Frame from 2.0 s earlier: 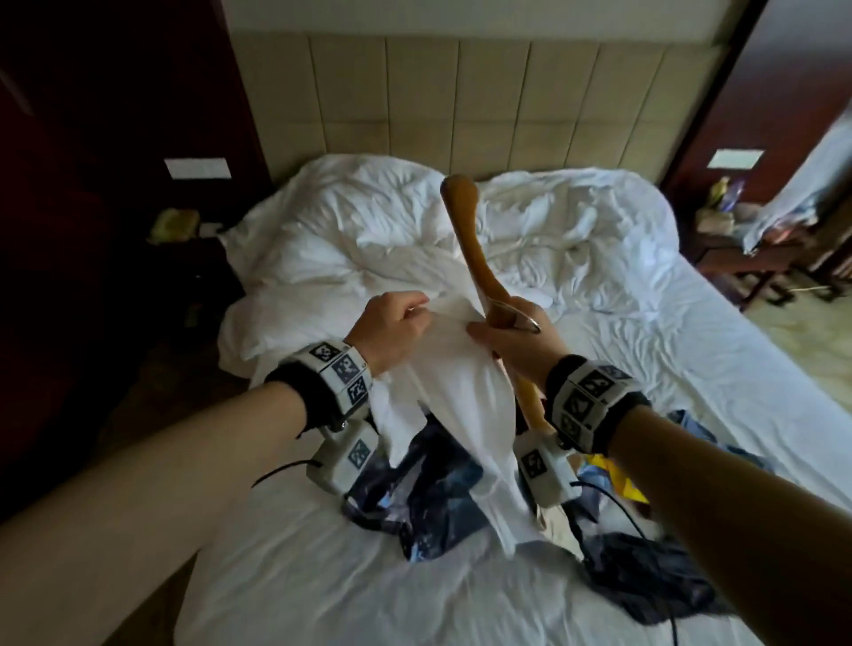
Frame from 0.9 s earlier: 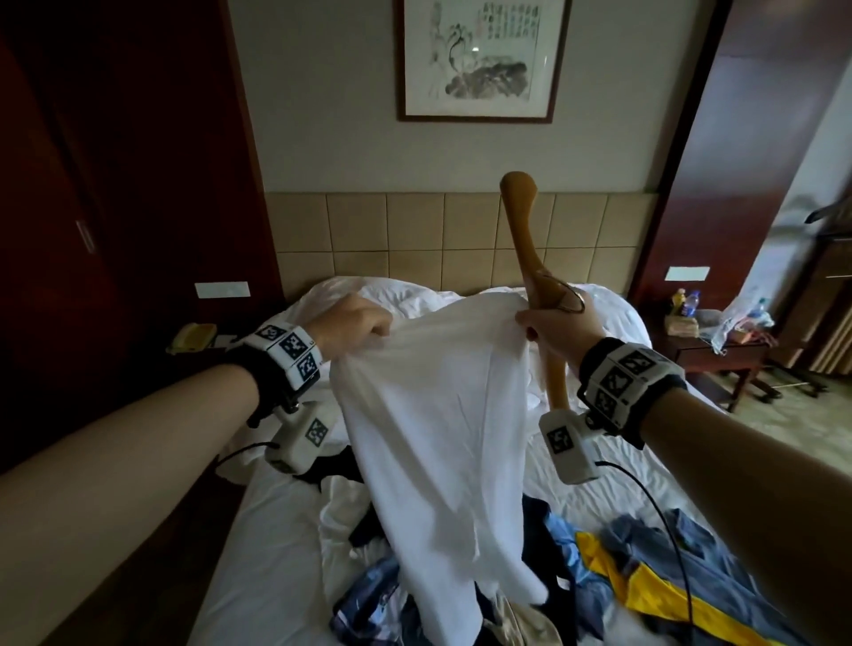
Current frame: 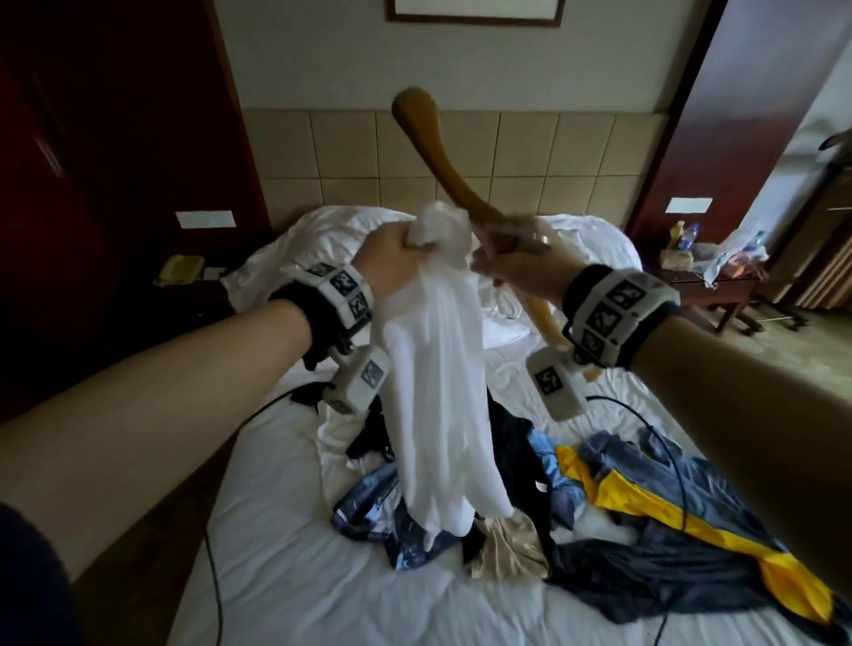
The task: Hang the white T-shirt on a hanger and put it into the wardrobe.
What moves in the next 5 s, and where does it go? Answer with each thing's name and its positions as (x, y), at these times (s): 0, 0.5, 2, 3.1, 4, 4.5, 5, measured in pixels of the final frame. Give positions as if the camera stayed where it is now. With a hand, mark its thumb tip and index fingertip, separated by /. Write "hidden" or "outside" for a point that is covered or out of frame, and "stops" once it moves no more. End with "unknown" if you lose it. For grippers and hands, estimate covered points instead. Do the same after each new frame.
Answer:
white T-shirt: (437, 380) (393, 267) (387, 435) (438, 430) (403, 438) (352, 438) (343, 481)
wooden hanger with wooden crossbar: (493, 226) (457, 411) (435, 317) (519, 296) (524, 322) (403, 342) (463, 329)
left hand: (436, 241)/(435, 249) (377, 108)/(383, 119) (392, 333)/(404, 331) (359, 416)/(368, 409) (361, 350)/(333, 357) (367, 313)/(358, 311) (220, 424)/(229, 427)
right hand: (473, 273)/(480, 250) (430, 421)/(428, 416) (395, 348)/(429, 322) (495, 318)/(496, 311) (485, 324)/(501, 335) (380, 363)/(400, 349) (444, 354)/(458, 342)

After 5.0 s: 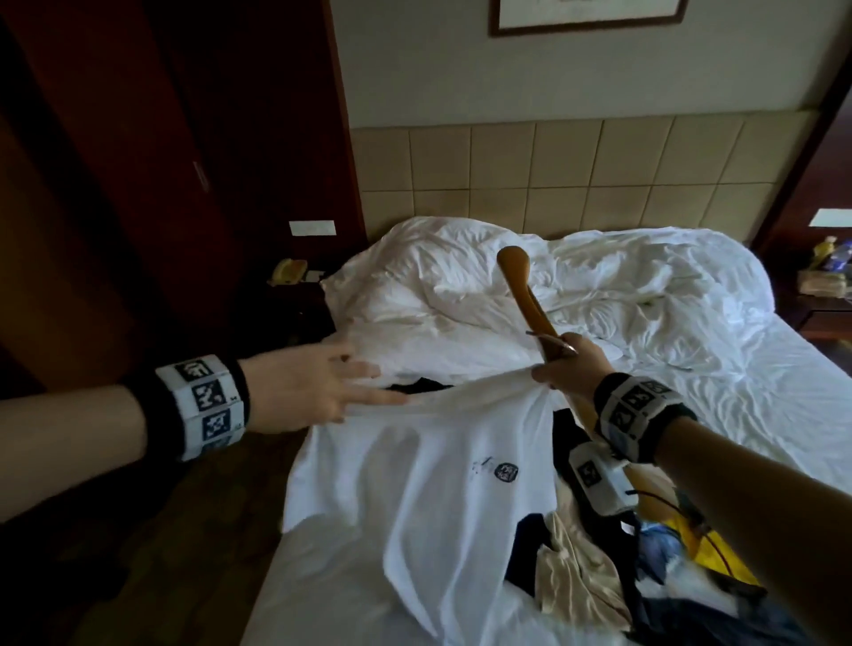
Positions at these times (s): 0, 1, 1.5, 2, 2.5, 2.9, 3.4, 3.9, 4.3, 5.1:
white T-shirt: (426, 486) (456, 454) (465, 447) (469, 441) (463, 460) (507, 470) (506, 456) (554, 453) (520, 460) (515, 461)
wooden hanger with wooden crossbar: (555, 349) (642, 258) (568, 273) (552, 372) (566, 370) (581, 363) (584, 346) (584, 342) (556, 312) (523, 259)
left hand: (324, 416)/(330, 420) (444, 366)/(424, 360) (450, 337)/(433, 340) (383, 328)/(353, 335) (369, 333)/(352, 332) (373, 340)/(364, 334) (367, 336)/(355, 337) (405, 341)/(402, 329) (438, 314)/(439, 325) (430, 261)/(383, 297)
right hand: (533, 373)/(548, 362) (618, 272)/(608, 258) (544, 284)/(526, 287) (558, 328)/(534, 396) (554, 338)/(560, 399) (567, 332)/(558, 380) (565, 311)/(559, 358) (545, 343)/(576, 373) (533, 272)/(541, 325) (513, 208)/(506, 261)

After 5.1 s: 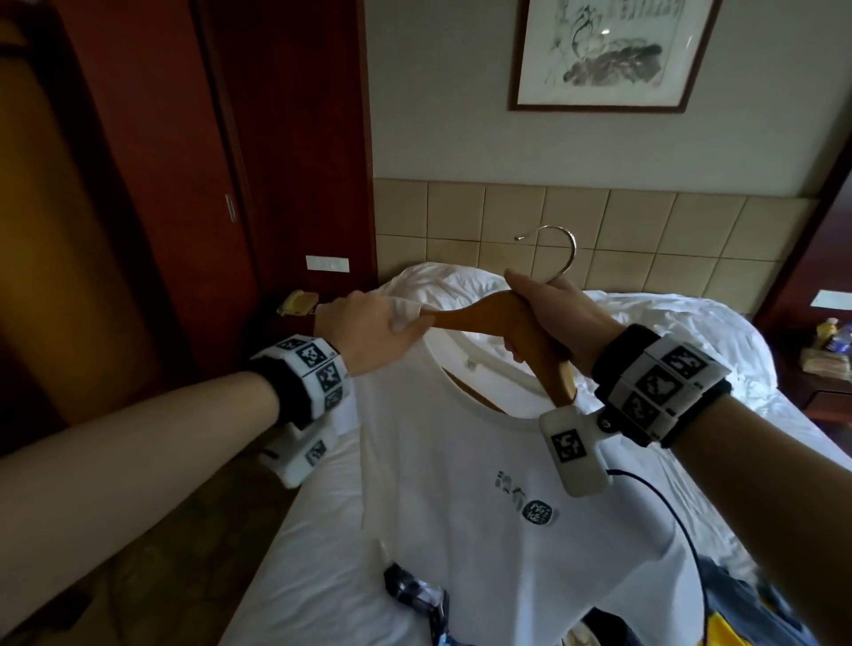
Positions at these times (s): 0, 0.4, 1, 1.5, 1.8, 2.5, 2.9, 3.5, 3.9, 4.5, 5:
white T-shirt: (493, 513) (505, 520) (493, 506) (480, 477) (475, 459) (456, 448) (443, 444) (470, 468) (488, 475) (479, 470) (464, 473)
wooden hanger with wooden crossbar: (513, 317) (508, 317) (519, 335) (511, 293) (462, 257) (433, 245) (426, 245) (460, 266) (477, 284) (489, 259) (506, 258)
left hand: (428, 310)/(381, 339) (407, 325)/(392, 345) (429, 333)/(407, 336) (492, 299)/(506, 271) (454, 283)/(458, 265) (428, 272)/(421, 263) (424, 274)/(420, 256) (466, 288)/(451, 266) (446, 336)/(445, 291) (326, 416)/(320, 386) (256, 464)/(268, 444)
right hand: (506, 271)/(498, 317) (504, 277)/(499, 314) (507, 297)/(512, 344) (498, 269)/(508, 298) (541, 365)/(568, 365) (622, 462)/(644, 474) (620, 544)/(655, 532) (514, 332)/(530, 284) (504, 320)/(497, 294) (512, 303)/(514, 278) (524, 305)/(526, 281)

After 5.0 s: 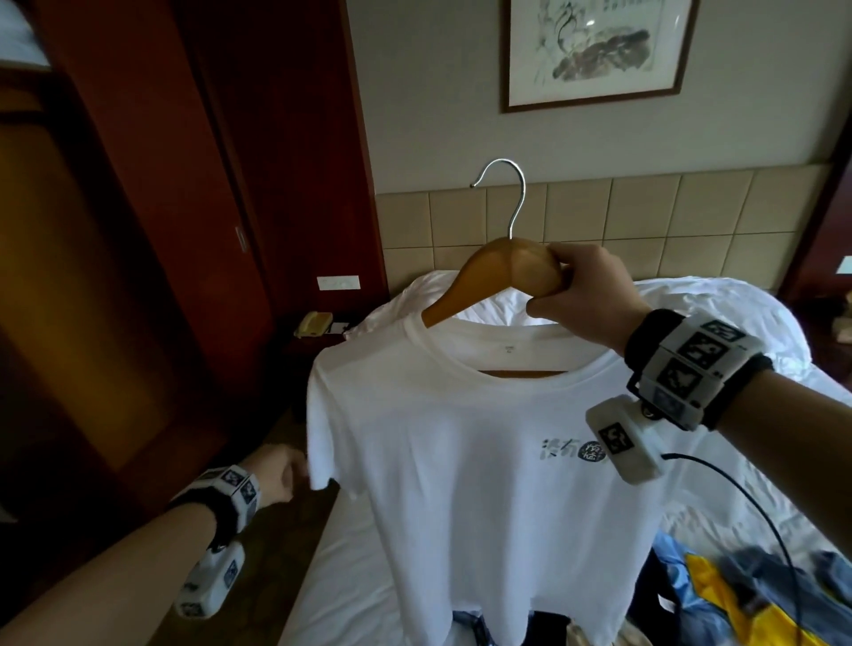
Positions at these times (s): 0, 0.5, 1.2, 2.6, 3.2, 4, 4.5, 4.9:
white T-shirt: (493, 480) (483, 500) (445, 485) outside hidden hidden hidden hidden
wooden hanger with wooden crossbar: (511, 264) (444, 285) (393, 273) outside hidden hidden hidden hidden
left hand: (289, 487)/(299, 466) (448, 313)/(429, 270) (407, 296)/(402, 273) outside unknown
right hand: (534, 308)/(533, 284) (467, 320)/(466, 293) (595, 493)/(598, 476) outside unknown

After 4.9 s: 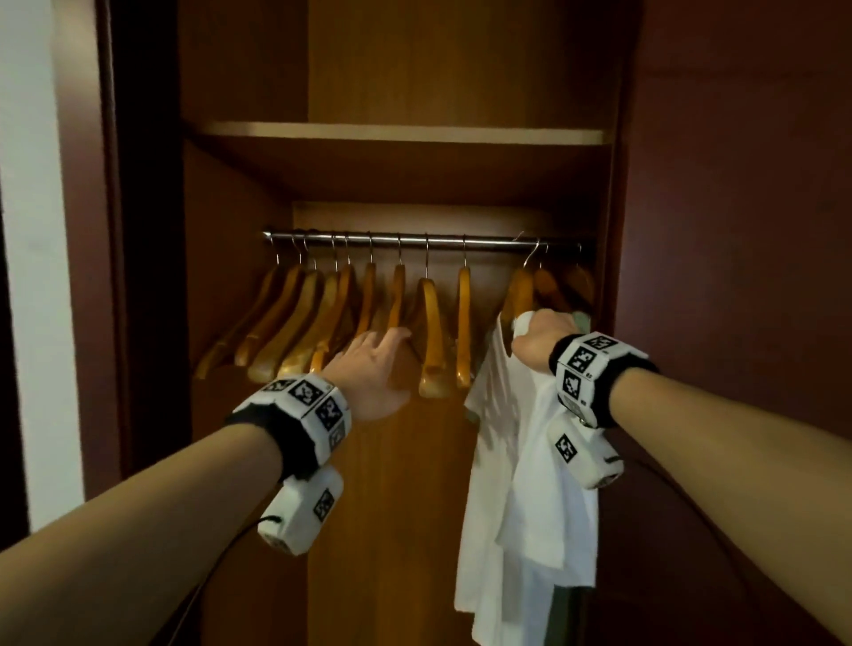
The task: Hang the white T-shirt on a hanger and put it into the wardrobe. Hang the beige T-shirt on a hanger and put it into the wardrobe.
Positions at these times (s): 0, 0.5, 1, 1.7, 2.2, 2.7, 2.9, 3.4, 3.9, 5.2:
white T-shirt: (522, 486) (514, 432) (503, 458) (503, 458) (503, 458) (503, 458) (503, 458) hidden hidden hidden
wooden hanger with metal clips: (465, 313) (465, 313) (467, 294) (466, 266) (516, 324) outside hidden hidden hidden hidden
left hand: (410, 386)/(411, 320) (456, 351)/(458, 307) (476, 356)/(475, 331) (458, 348)/(456, 322) (493, 371)/(477, 308) outside unknown
right hand: (520, 339)/(526, 342) (505, 320)/(515, 319) (469, 327)/(484, 319) (480, 328)/(495, 327) (558, 457)/(575, 446) outside unknown

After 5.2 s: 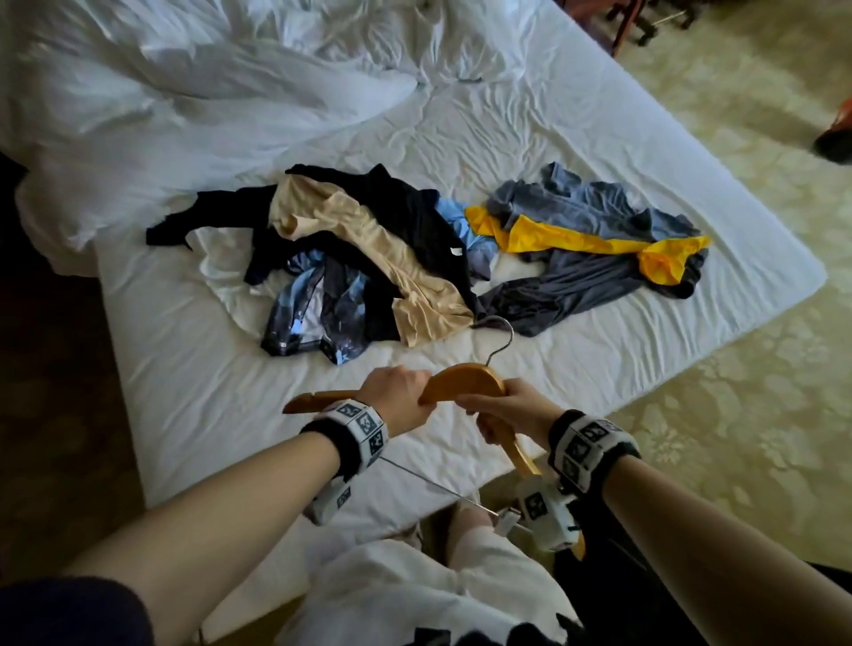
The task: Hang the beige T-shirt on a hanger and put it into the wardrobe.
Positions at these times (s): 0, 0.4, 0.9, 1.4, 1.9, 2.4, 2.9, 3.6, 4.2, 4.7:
wooden hanger with metal clips: (466, 382) (479, 295) (489, 283) (470, 259) (411, 158) (395, 82) outside outside outside (382, 58)
beige T-shirt: (379, 253) (379, 253) (373, 251) (370, 230) (318, 196) (345, 177) (307, 158) (274, 214) (357, 216) (289, 219)
black garment: (399, 213) (399, 213) (399, 213) (399, 202) (382, 202) (398, 279) stops
left hand: (436, 389)/(428, 383) (435, 327)/(454, 282) (447, 322)/(443, 315) (436, 255)/(430, 268) (373, 170)/(372, 182) (334, 95)/(311, 123) outside outside outside outside
right hand: (455, 394)/(468, 410) (479, 276)/(475, 304) (485, 273)/(484, 287) (463, 273)/(465, 248) (402, 173)/(393, 144) (387, 98)/(369, 49) outside outside outside (364, 102)/(340, 50)

